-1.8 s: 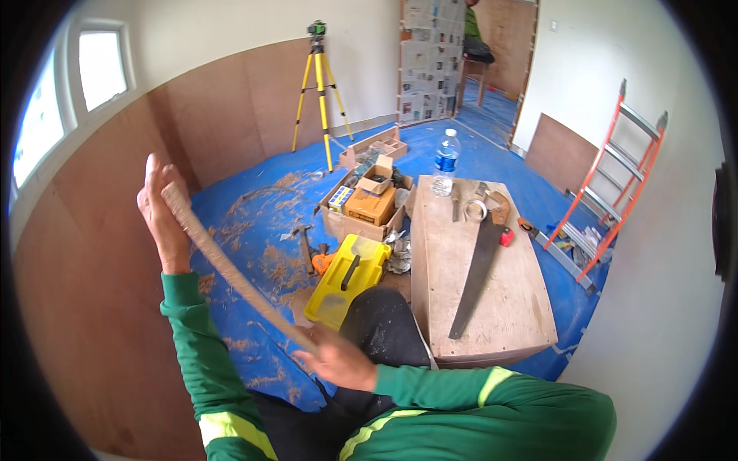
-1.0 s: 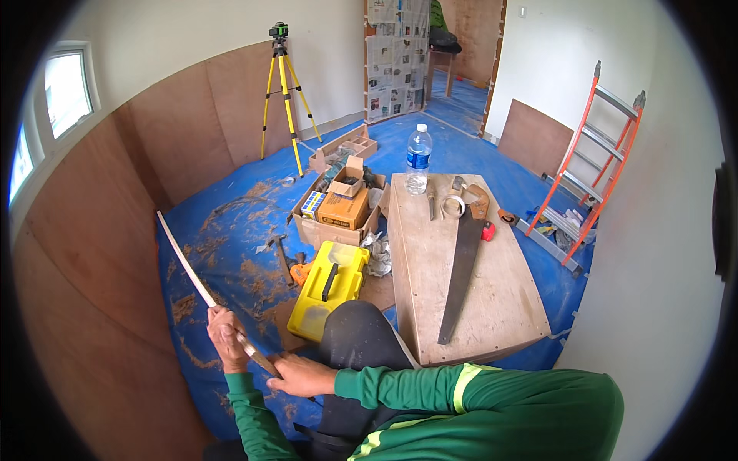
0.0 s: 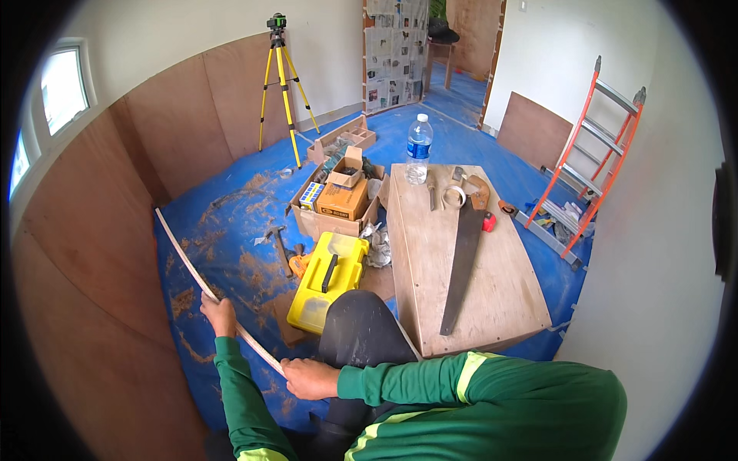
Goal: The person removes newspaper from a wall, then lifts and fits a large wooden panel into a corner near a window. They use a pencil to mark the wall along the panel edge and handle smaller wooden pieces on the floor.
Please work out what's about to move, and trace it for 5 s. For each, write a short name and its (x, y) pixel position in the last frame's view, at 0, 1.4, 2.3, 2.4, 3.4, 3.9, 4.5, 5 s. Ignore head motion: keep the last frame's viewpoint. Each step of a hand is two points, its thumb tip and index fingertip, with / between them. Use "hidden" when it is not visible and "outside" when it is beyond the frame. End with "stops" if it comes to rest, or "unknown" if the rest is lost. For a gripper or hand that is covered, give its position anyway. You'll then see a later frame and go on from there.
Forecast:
plywood panel: (214, 300) (210, 324) (223, 331) (225, 330) (224, 331) (231, 340) (227, 335) (222, 333)
left hand: (225, 303)/(204, 292) (210, 315)/(187, 307) (213, 315)/(189, 309) (213, 315)/(190, 310) (221, 322)/(199, 313) (221, 323)/(203, 314) (229, 327)/(205, 322) (244, 306)/(213, 314)
right hand: (292, 380)/(293, 368) (365, 285)/(367, 268) (395, 306)/(401, 296) (395, 306)/(401, 296) (414, 280)/(416, 264) (449, 414)/(368, 378) (315, 343)/(311, 326) (321, 300)/(319, 290)

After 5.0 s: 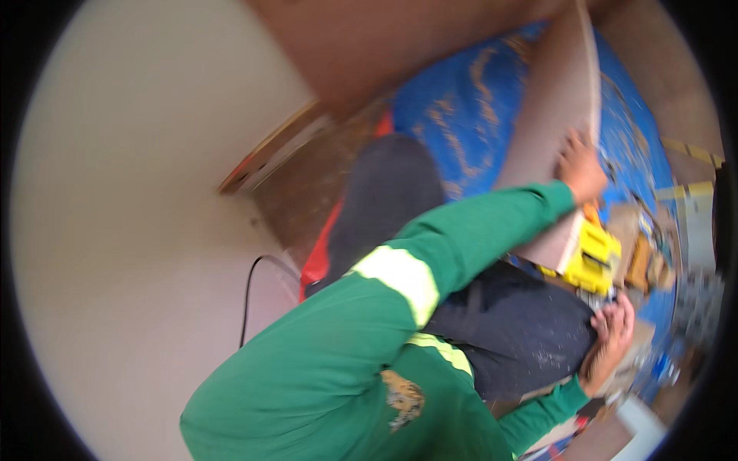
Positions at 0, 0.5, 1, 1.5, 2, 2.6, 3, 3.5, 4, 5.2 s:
plywood panel: (556, 133) (562, 133) (568, 132) (567, 131) (563, 141) (562, 118) (552, 117) (551, 121) stops
hand saw with wooden handle: (579, 405) (579, 405) (579, 405) (579, 405) (579, 405) (579, 405) (579, 405) (577, 405) (565, 446) (560, 428)
left hand: (594, 173)/(578, 125) (586, 171)/(575, 129) (574, 152)/(567, 110) (574, 149)/(568, 106) (578, 148)/(574, 109) (576, 129)/(568, 95) (577, 118)/(569, 99) (571, 121)/(568, 96) (566, 123)/(560, 91) (560, 125)/(555, 90)
right hand: (620, 308)/(619, 293) (595, 286)/(598, 278) (581, 285)/(594, 278) (578, 280)/(589, 279) (578, 278)/(585, 277) (586, 311)/(592, 303) (538, 434)/(547, 420) (569, 394)/(575, 387) (549, 450)/(561, 443) (524, 439)/(535, 434)

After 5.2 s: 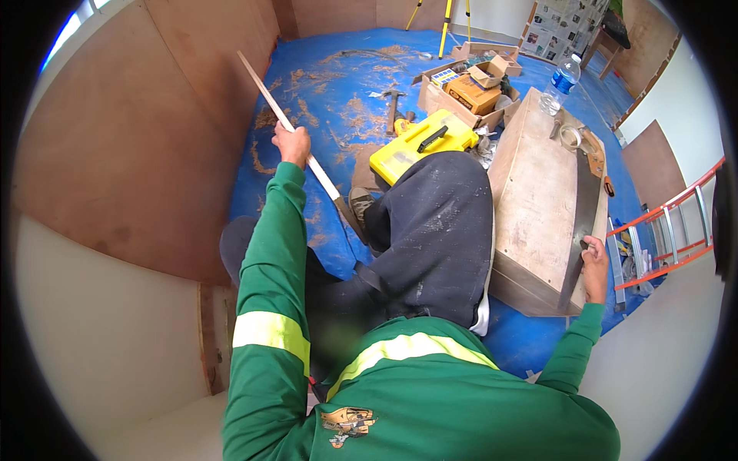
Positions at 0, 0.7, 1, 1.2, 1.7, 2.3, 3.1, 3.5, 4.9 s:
right hand: (586, 255)/(586, 241) (425, 257)/(451, 205) (419, 274)/(433, 226) (412, 279)/(416, 236) (419, 271)/(419, 234) (478, 158)/(481, 151) (474, 178)/(475, 179) (475, 175)/(476, 175) (480, 167)/(480, 165)

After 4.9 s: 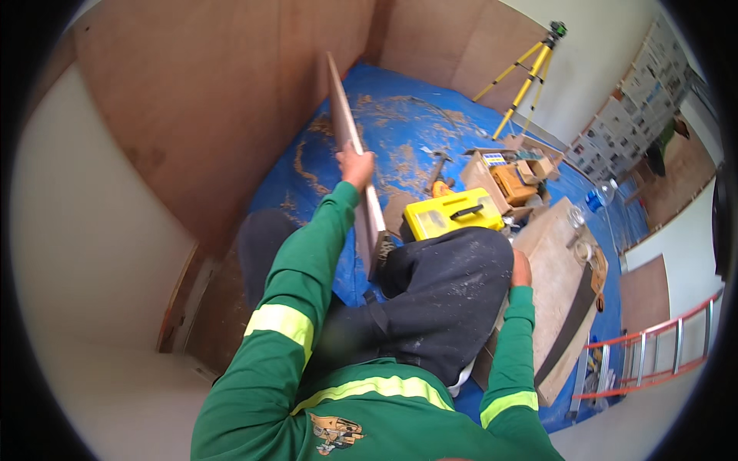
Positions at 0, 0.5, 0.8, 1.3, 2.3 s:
right hand: (500, 252)/(499, 250) (486, 254)/(489, 257) stops

